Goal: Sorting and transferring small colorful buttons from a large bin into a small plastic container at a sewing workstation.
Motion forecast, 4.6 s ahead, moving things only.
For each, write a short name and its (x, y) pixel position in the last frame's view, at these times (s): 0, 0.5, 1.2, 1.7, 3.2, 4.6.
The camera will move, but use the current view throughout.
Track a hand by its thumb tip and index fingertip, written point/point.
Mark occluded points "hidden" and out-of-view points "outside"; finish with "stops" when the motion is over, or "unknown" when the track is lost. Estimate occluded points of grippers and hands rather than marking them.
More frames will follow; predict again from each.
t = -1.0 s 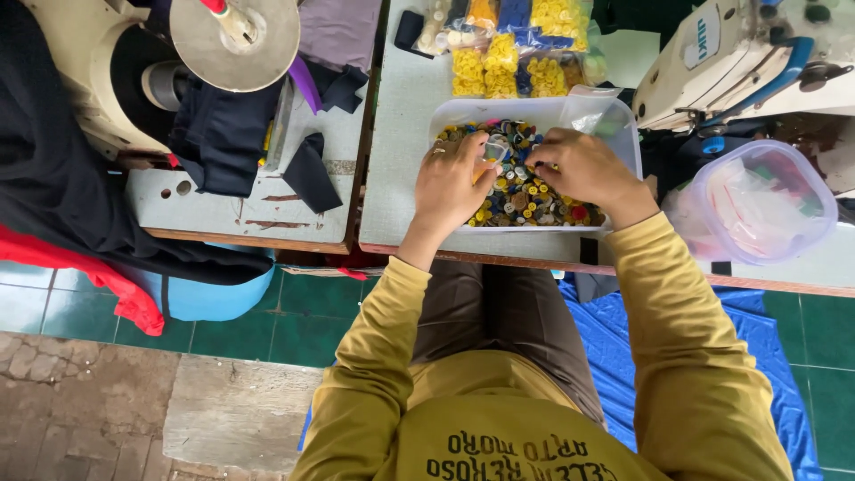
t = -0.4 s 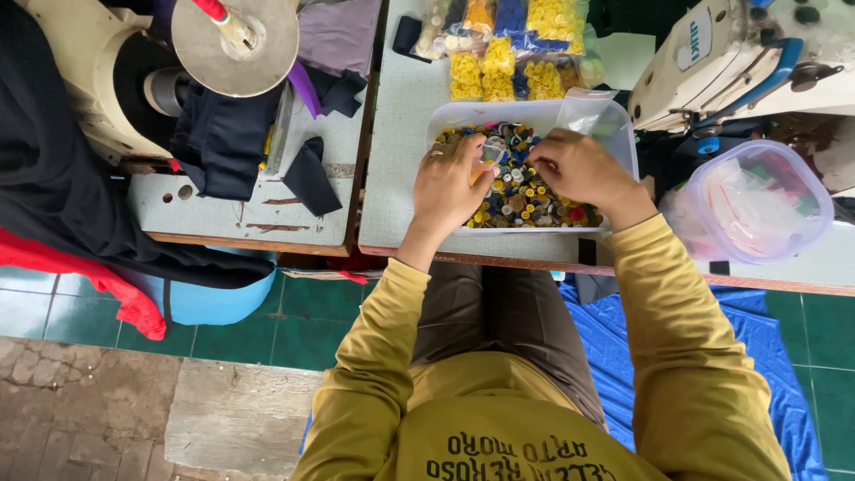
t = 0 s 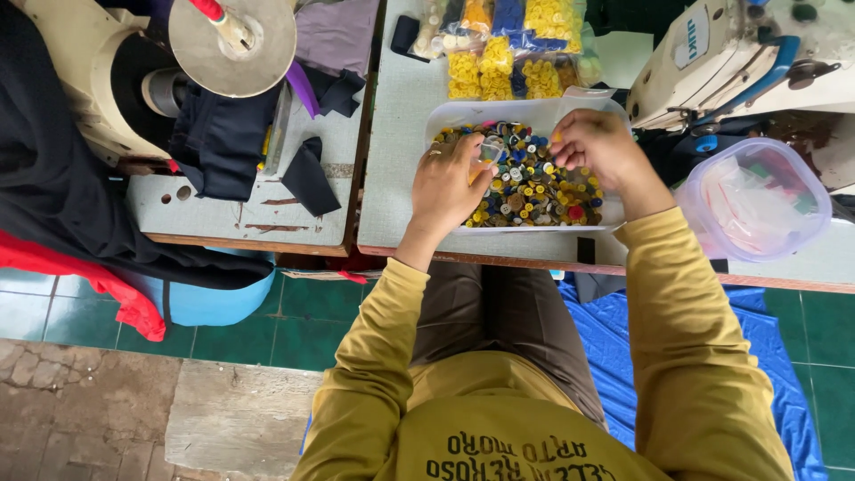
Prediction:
right hand: (561, 131)/(553, 134) (530, 152)/(516, 149) (530, 152)/(522, 146) (509, 176)/(498, 178) (494, 146)/(481, 148) (542, 175)/(531, 167)

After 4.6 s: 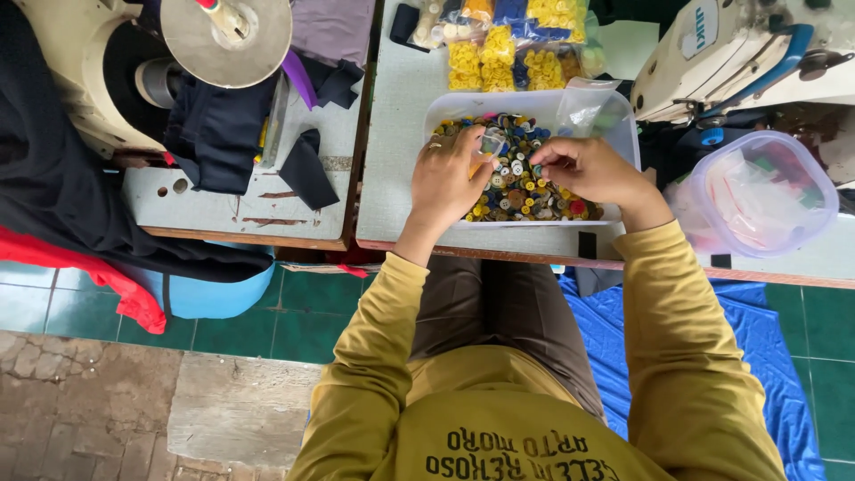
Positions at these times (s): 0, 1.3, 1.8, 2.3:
right hand: (545, 169)/(533, 161) (542, 192)/(538, 184) (546, 179)/(537, 169) (538, 172)/(529, 167)

